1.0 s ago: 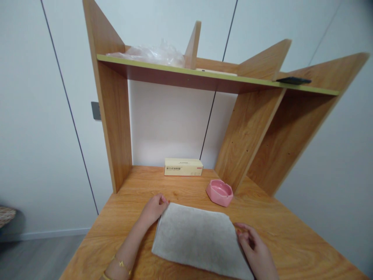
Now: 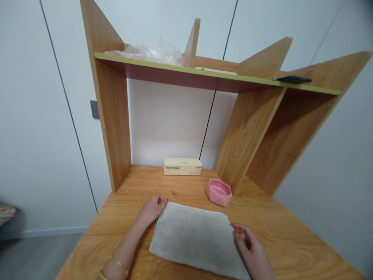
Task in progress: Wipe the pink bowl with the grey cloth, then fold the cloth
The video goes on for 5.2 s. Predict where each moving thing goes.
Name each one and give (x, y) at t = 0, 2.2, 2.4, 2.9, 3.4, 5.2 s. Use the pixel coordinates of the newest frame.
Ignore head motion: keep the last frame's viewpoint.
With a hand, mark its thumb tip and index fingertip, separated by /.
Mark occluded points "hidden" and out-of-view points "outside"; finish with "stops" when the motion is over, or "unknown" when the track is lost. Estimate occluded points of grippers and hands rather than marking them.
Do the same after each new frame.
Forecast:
grey cloth: (196, 237) (197, 240) (192, 247) (195, 248) (198, 249) (198, 252)
left hand: (165, 201)/(163, 206) (157, 245)/(149, 259) (149, 266)/outside unknown

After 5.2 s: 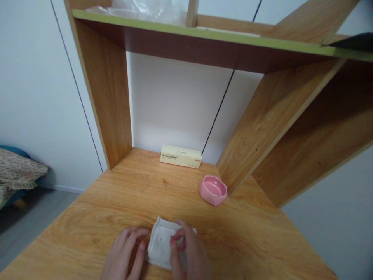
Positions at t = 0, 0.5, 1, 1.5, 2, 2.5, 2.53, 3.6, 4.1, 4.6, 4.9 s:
grey cloth: (167, 243) (180, 245) (213, 218) stops
right hand: (176, 239)/(175, 223) (203, 240)/(206, 224) (223, 214)/(224, 204) (169, 209)/(168, 189) (174, 215)/(165, 194) stops

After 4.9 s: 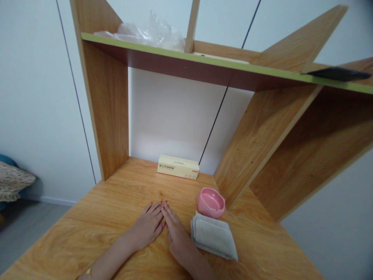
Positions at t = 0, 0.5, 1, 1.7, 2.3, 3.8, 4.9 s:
left hand: (165, 224)/(170, 211) (165, 224)/(170, 211) (165, 224)/(170, 211) (164, 224)/(170, 211) (165, 224)/(170, 210) (164, 224)/(170, 210) (169, 223)/(173, 224)

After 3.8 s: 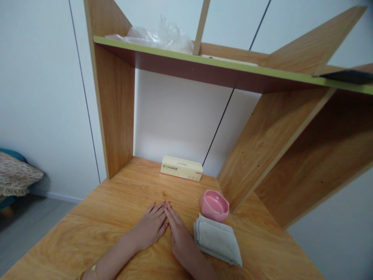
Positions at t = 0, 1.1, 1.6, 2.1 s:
pink bowl: (214, 205) (214, 205) (154, 188) (145, 188)
left hand: (168, 225)/(174, 211) (173, 224)/(176, 225) (173, 247)/(167, 253) (170, 250)/(167, 256)
right hand: (171, 229)/(165, 209) (224, 206)/(221, 206) (164, 187)/(164, 185) (155, 186)/(158, 180)

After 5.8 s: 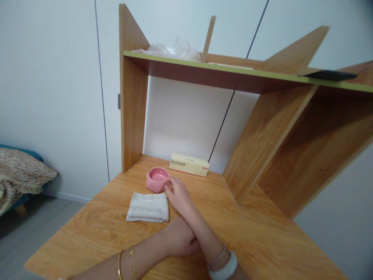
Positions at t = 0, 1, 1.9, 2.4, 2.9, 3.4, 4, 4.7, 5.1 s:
left hand: (199, 241)/(201, 236) (195, 240)/(194, 238) (193, 236)/(188, 241) stops
right hand: (166, 187)/(163, 185) (163, 209)/(170, 204) (182, 206)/(178, 197) (183, 206)/(178, 197) unknown

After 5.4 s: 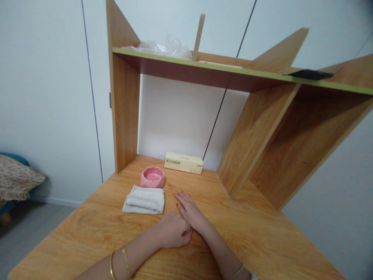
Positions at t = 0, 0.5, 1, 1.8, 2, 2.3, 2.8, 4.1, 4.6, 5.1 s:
grey cloth: (144, 201) (144, 201) (144, 201) (185, 206) (186, 206) (198, 202) (209, 184) (191, 192) (195, 191) (195, 192)
pink bowl: (153, 178) (153, 178) (153, 178) (153, 179) (152, 179) (154, 181) (175, 189) (181, 202) (186, 204) (186, 206)
left hand: (188, 232)/(183, 238) (190, 226)/(186, 233) (172, 190)/(169, 200) (145, 173)/(140, 172) (148, 175)/(146, 176) (150, 178)/(147, 175) (169, 186)/(169, 181) (177, 202)/(181, 183) (181, 206)/(185, 185) (181, 208)/(187, 187)
right hand: (178, 205)/(173, 196) (177, 207)/(174, 193) (159, 215)/(159, 197) (199, 199)/(192, 190) (194, 203)/(191, 194) (205, 185)/(205, 189) (212, 183)/(212, 175) (189, 195)/(195, 182) (191, 192)/(198, 178) (192, 194)/(195, 177)

